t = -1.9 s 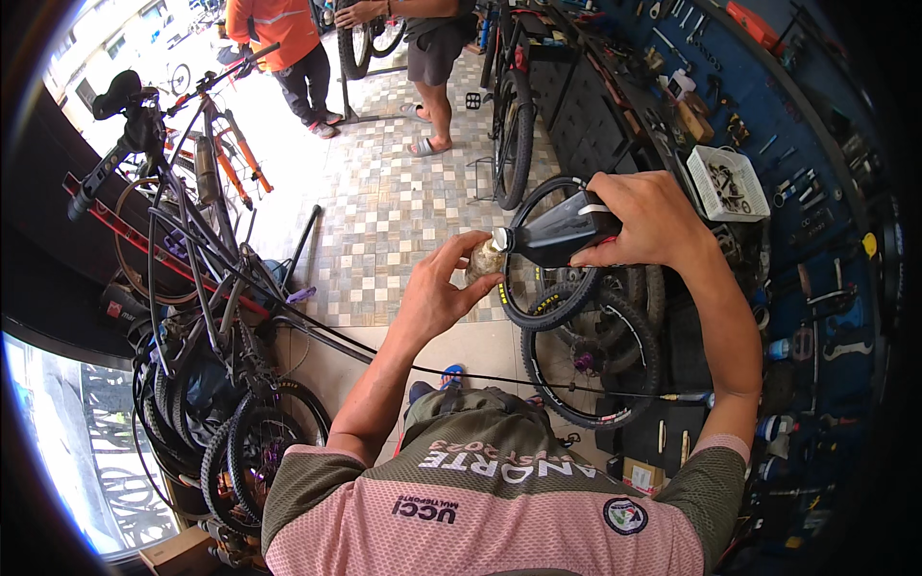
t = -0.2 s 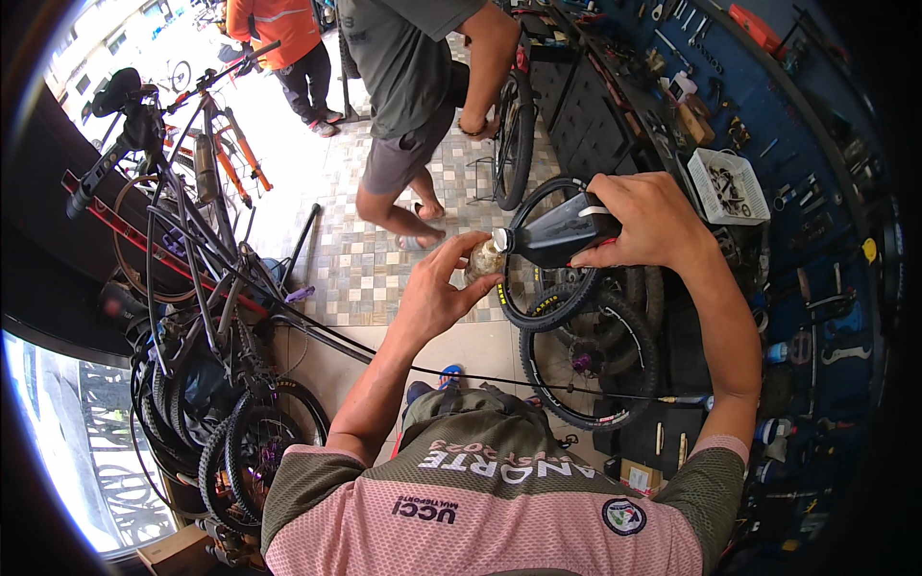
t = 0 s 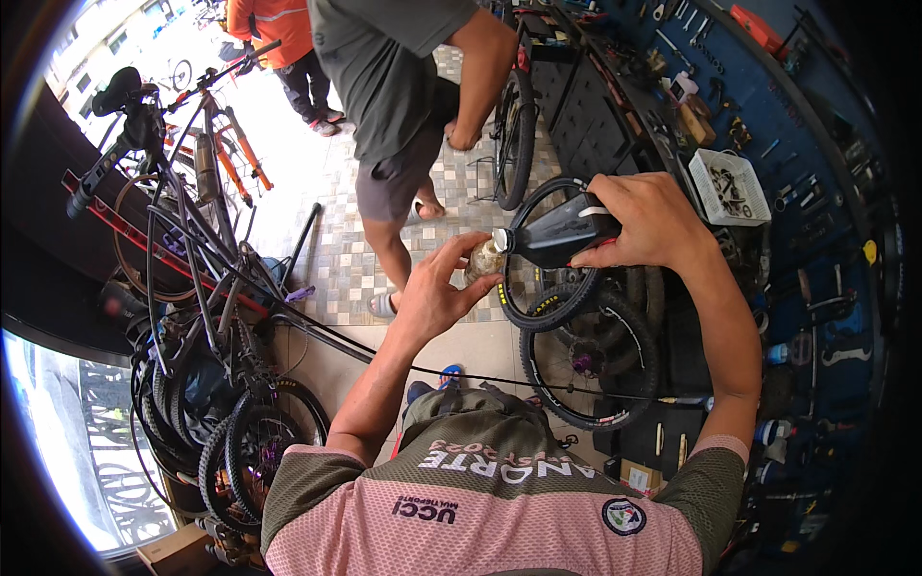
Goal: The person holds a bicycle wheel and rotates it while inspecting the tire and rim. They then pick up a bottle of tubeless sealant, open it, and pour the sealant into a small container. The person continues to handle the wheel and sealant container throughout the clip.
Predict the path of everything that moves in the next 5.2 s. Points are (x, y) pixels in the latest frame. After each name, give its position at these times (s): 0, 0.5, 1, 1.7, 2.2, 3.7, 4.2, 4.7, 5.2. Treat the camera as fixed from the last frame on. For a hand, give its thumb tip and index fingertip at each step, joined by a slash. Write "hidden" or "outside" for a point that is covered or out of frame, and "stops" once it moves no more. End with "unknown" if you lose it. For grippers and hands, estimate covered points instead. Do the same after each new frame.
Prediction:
black tubeless sealant bottle: (569, 230) (569, 231) (573, 233) (574, 238) stops
right hand: (583, 260)/(606, 202) (583, 259)/(605, 200) (587, 261)/(613, 206) (592, 262)/(615, 211) (593, 263)/(616, 212) (595, 274)/(621, 223) (595, 267)/(622, 215) stops

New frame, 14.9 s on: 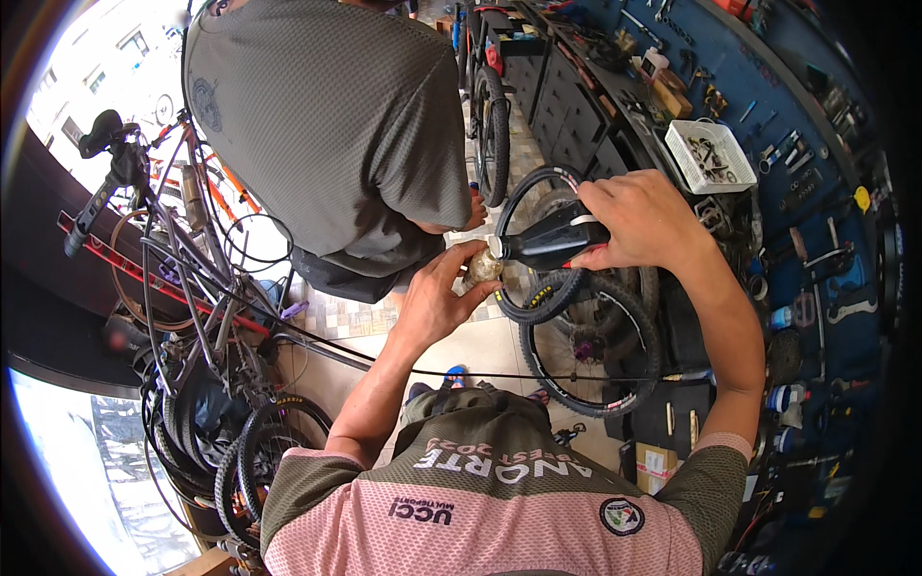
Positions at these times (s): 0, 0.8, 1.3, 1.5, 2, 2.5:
black tubeless sealant bottle: (559, 236) (578, 245) (580, 247) (586, 252) (650, 297) (787, 412)
small translucent plastic container: (486, 265) (504, 269) (504, 272) (509, 270) (553, 282) (632, 304)
left hand: (500, 289)/(482, 246) (516, 292)/(501, 249) (515, 294)/(502, 251) (521, 295)/(507, 250) (557, 300)/(562, 261) (627, 316)/(638, 283)
right hand: (583, 258)/(596, 203) (603, 267)/(619, 217) (603, 271)/(622, 222) (604, 278)/(627, 230) (637, 317)/(669, 298) (786, 409)/(785, 433)

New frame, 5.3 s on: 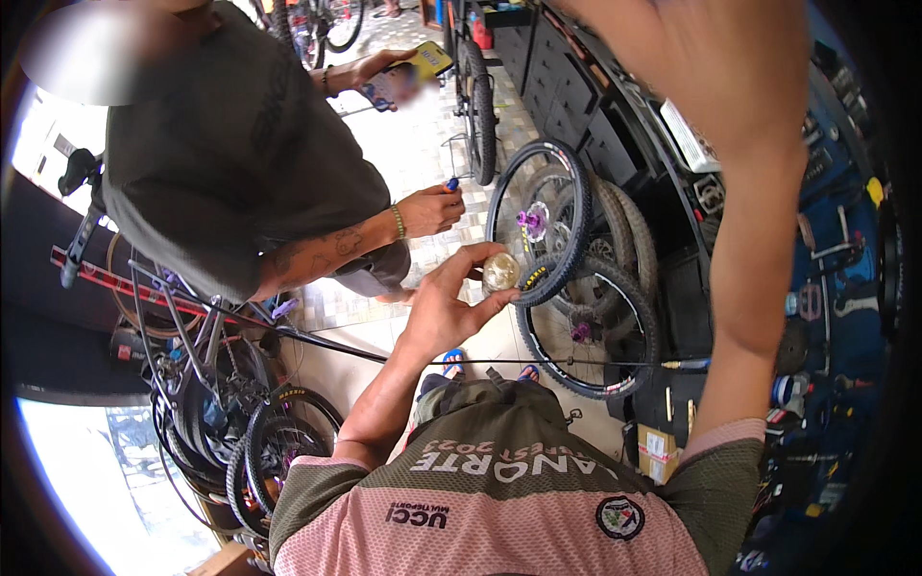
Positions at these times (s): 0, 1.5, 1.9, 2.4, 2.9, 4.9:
black tubeless sealant bottle: hidden (771, 427) (768, 431) (793, 422) (764, 358) (681, 300)
small translucent plastic container: (500, 272) (650, 290) (640, 282) (615, 273) (580, 263) (605, 285)
left hand: (513, 295)/(495, 250) (651, 312)/(653, 276) (644, 303)/(641, 266) (620, 293)/(616, 255) (586, 284)/(581, 245) (608, 306)/(611, 267)

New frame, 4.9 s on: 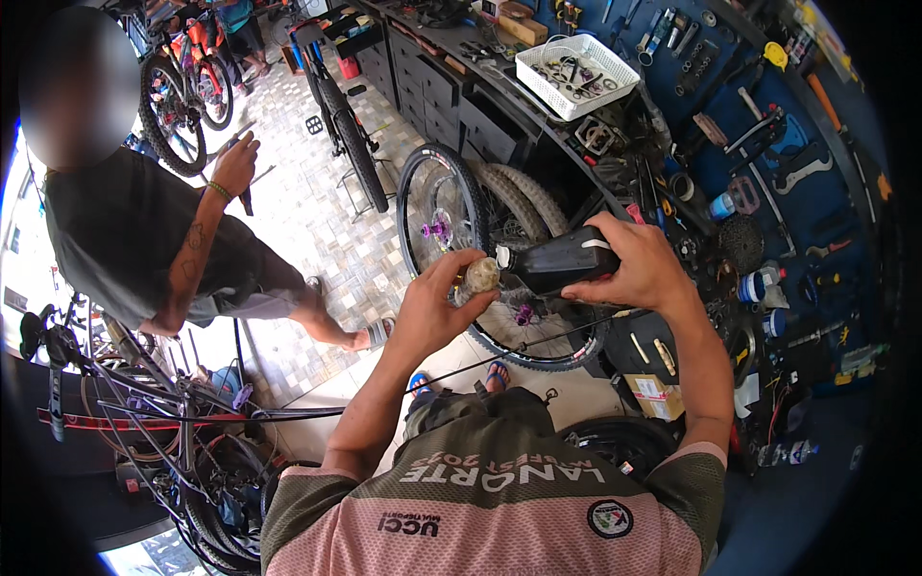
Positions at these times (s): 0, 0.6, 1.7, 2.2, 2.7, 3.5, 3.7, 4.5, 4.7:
black tubeless sealant bottle: (568, 259) (563, 248) (562, 245) (558, 244) (555, 242) (552, 241) (551, 243) stops
small translucent plastic container: (481, 275) (478, 271) (478, 270) (476, 271) (471, 270) stops
left hand: (493, 294)/(480, 255) (493, 289)/(478, 249) (491, 287)/(479, 247) (491, 289)/(474, 247) (488, 288)/(471, 247) (485, 286)/(470, 248) (485, 288)/(466, 248) stops

